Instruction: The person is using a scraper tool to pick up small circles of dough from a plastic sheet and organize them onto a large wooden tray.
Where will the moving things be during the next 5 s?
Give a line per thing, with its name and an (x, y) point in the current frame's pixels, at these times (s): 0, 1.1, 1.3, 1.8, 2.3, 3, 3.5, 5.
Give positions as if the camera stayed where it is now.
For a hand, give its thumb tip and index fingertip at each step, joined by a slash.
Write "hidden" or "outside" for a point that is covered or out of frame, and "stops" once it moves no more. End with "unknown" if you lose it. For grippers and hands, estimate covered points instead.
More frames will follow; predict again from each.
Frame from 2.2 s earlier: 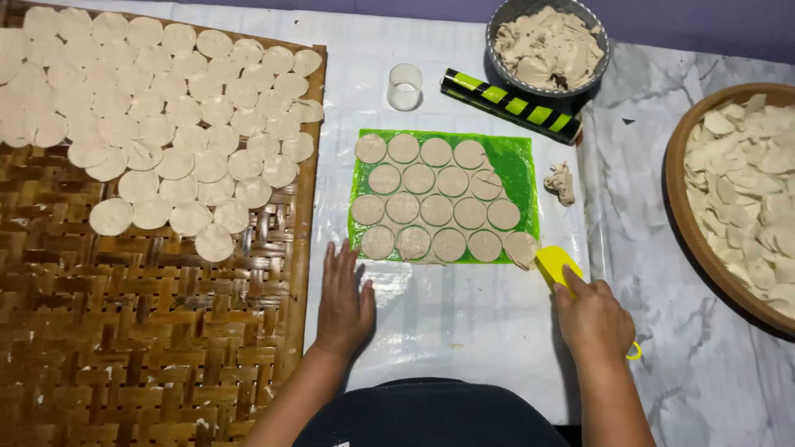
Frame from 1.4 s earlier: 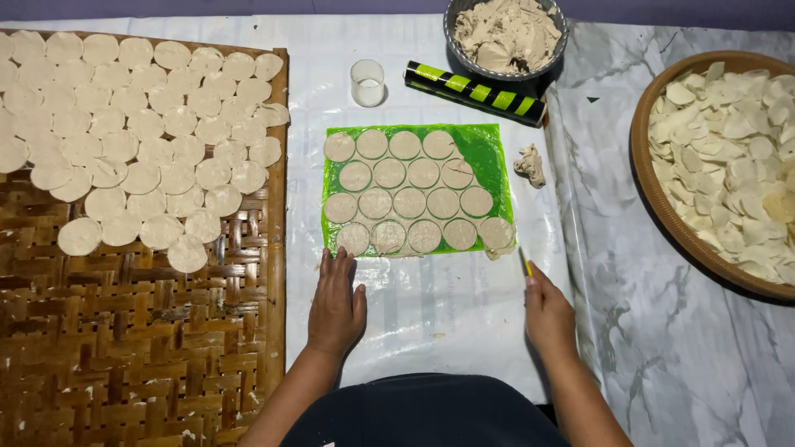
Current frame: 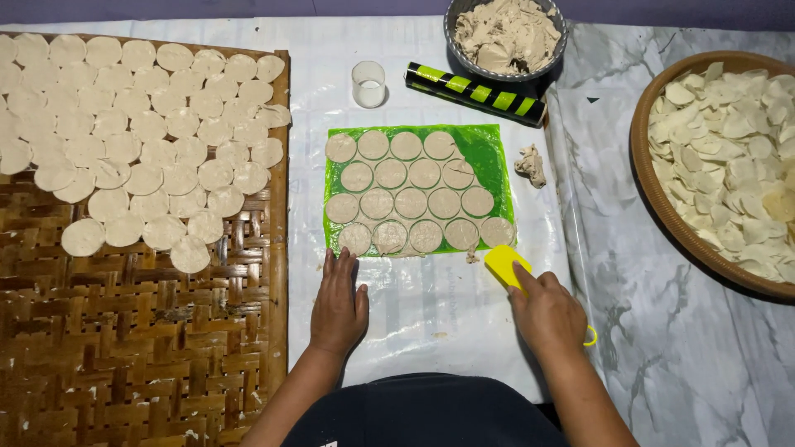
yellow plastic spatula: (515, 272) (515, 225) (504, 229) (485, 209) (498, 187) (476, 157) (533, 158) (473, 163)
right hand: (513, 293)/(516, 267) (515, 244)/(528, 213) (507, 249)/(515, 220) (483, 224)/(490, 200) (500, 206)/(506, 177) (479, 174)/(481, 151) (531, 178)/(541, 147) (484, 175)/(475, 166)

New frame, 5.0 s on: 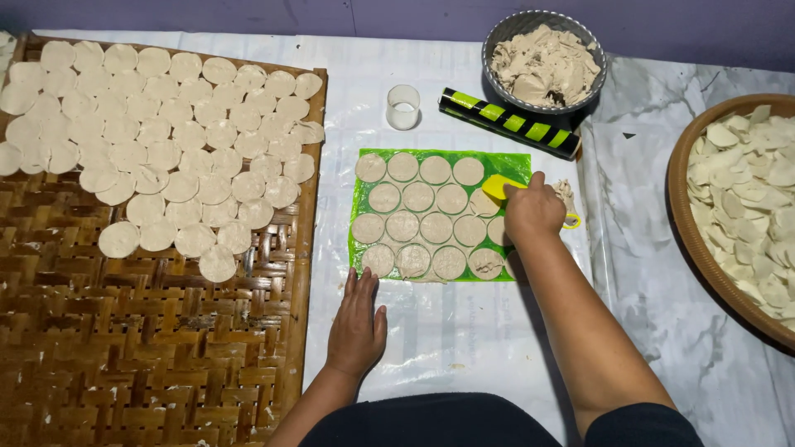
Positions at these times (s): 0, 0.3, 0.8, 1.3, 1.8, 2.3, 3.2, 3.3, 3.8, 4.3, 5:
yellow plastic spatula: (504, 189) (495, 192) (492, 170) (425, 250) (413, 280) (429, 282) (430, 288) (447, 278) (536, 251) (520, 249) (528, 233)
beige dough circle: (468, 171) (468, 171) (465, 161) (378, 254) (322, 267) (219, 277) (212, 256) stops
left hand: (381, 308)/(372, 276) (381, 308)/(373, 276) (354, 287)/(352, 267) (327, 233)/(366, 229) (302, 275)/(305, 249) (201, 286)/(187, 266) (153, 273)/(103, 271) (199, 272)/(146, 260) (366, 299)/(345, 266) (363, 297)/(342, 267) (350, 291)/(332, 263)
right hand: (516, 202)/(507, 191) (506, 202)/(498, 195) (502, 192)/(490, 170) (447, 266)/(413, 249) (435, 294)/(411, 282) (455, 297)/(432, 282) (458, 304)/(437, 286) (469, 297)/(448, 277) (541, 265)/(538, 252) (529, 266)/(524, 256) (533, 260)/(525, 236)

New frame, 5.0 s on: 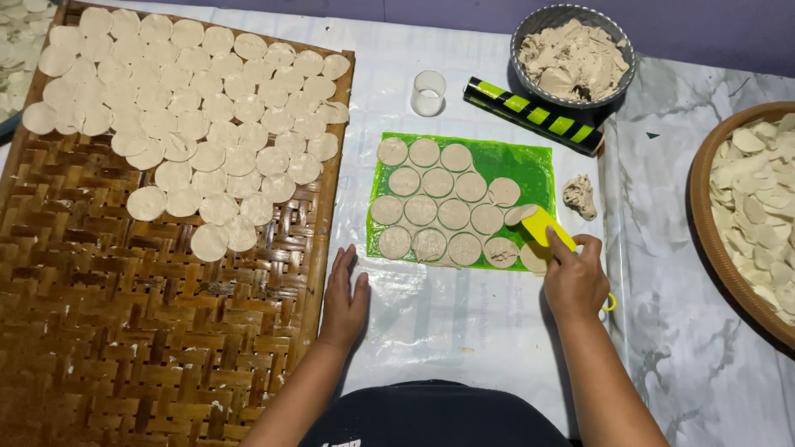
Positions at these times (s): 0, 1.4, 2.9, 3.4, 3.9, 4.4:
yellow plastic spatula: (550, 231) (445, 285) (570, 280) (562, 287) (554, 286) (559, 265)
beige dough circle: (520, 215) (191, 252) (176, 231) stops
left hand: (368, 278)/(351, 249) (151, 258)/(151, 237) (373, 284)/(356, 250) (388, 287)/(375, 256) (387, 290)/(373, 259) (357, 272)/(358, 252)
right hand: (553, 259)/(547, 234) (470, 307)/(446, 283) (577, 303)/(571, 283) (568, 310)/(560, 285) (562, 310)/(551, 285) (565, 296)/(558, 266)

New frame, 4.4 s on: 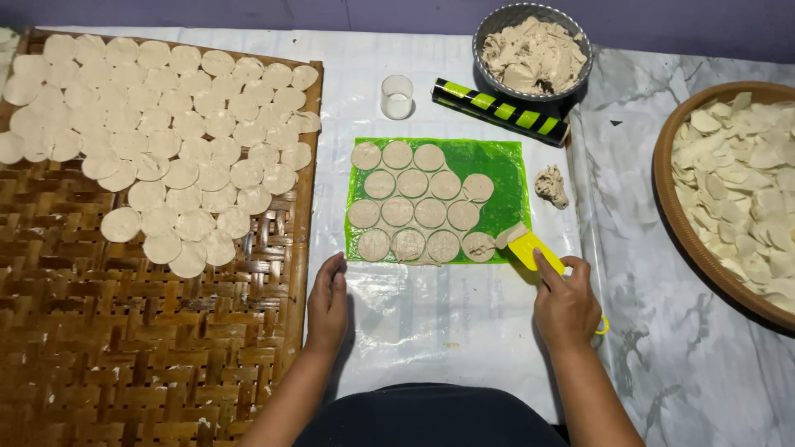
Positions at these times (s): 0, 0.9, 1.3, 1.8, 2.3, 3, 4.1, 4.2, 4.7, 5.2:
yellow plastic spatula: (537, 253) (431, 293) (449, 283) (455, 285) (445, 286) (510, 216) (446, 200) (415, 228) (402, 264) (433, 267)
beige dough circle: (511, 235) (330, 271) (186, 272) (135, 257) (116, 265) stops
beige dough circle: (477, 187) (477, 187) (477, 187) (477, 187) (477, 187) (477, 187) (417, 189) (380, 225) (341, 265) (144, 271)
left hand: (341, 276)/(341, 257) (302, 264)/(309, 243) (149, 271)/(137, 254) (87, 255)/(79, 242) (78, 260)/(26, 259) (364, 301)/(343, 268) (304, 268)/(333, 253) (306, 258)/(341, 245) (282, 262)/(310, 241) (85, 286)/(94, 262)
right hand: (545, 283)/(536, 254) (456, 317)/(426, 292) (476, 304)/(452, 284) (485, 306)/(457, 284) (474, 306)/(449, 284) (521, 232)/(510, 220) (469, 213)/(451, 196) (444, 241)/(418, 223) (426, 283)/(403, 270) (457, 285)/(437, 267)

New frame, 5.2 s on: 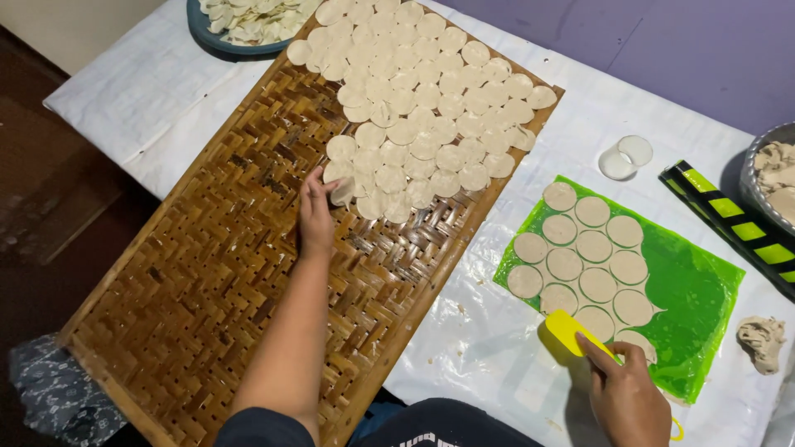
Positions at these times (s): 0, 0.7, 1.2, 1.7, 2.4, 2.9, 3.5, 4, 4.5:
yellow plastic spatula: (578, 337) (578, 343) (646, 340) (687, 339) (667, 310) (678, 288) (641, 267) (760, 336) outside
beige dough circle: (342, 191) (313, 167) stops
left hand: (312, 182)/(320, 167) (280, 152)/(282, 145) (393, 211)/(372, 180) (487, 303)/(479, 261) (480, 296)/(463, 254) stops
right hand: (594, 370)/(582, 339) (596, 379)/(582, 346) (654, 371)/(648, 347) (691, 366)/(680, 342) (684, 336)/(667, 311) (680, 309)/(677, 288) (658, 292)/(644, 270) (761, 351)/(758, 349) outside

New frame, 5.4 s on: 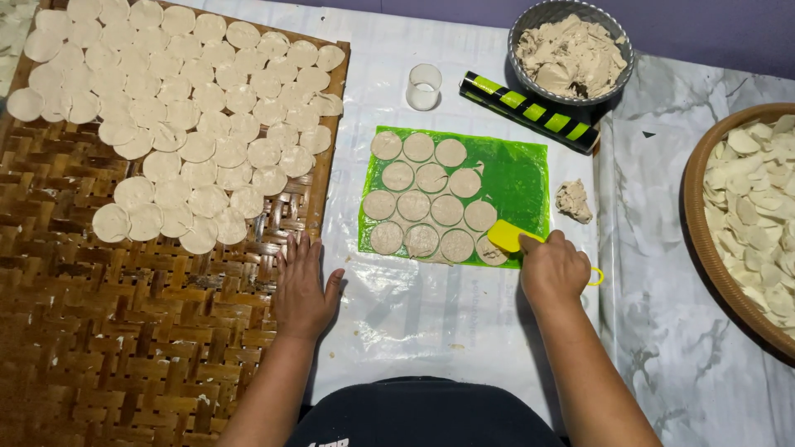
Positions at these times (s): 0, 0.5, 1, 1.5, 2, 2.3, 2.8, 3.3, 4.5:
yellow plastic spatula: (515, 238) (521, 234) (511, 225) (452, 232) (434, 259) (441, 264) (457, 260) (497, 210) (473, 178)
beige dough circle: (479, 216) (479, 216) (479, 216) (421, 231) (392, 254) (360, 251) (274, 194) (264, 173) (270, 185)
beige dough circle: (465, 183) (465, 183) (465, 183) (465, 183) (465, 183) (465, 183) (465, 183) (465, 183) (446, 174)
left hand: (343, 269)/(315, 239) (341, 269)/(315, 241) (337, 267)/(313, 239) (356, 242)/(380, 235) (373, 246)/(391, 242) (353, 249)/(369, 247) (306, 194)/(299, 188) (293, 190)/(271, 167) (380, 191)/(402, 193)
right hand: (529, 251)/(525, 243) (533, 248)/(526, 239) (524, 237)/(522, 228) (473, 244)/(462, 227) (454, 275)/(438, 258) (459, 279)/(449, 266) (477, 277)/(469, 262) (511, 223)/(507, 210) (488, 192)/(482, 181)

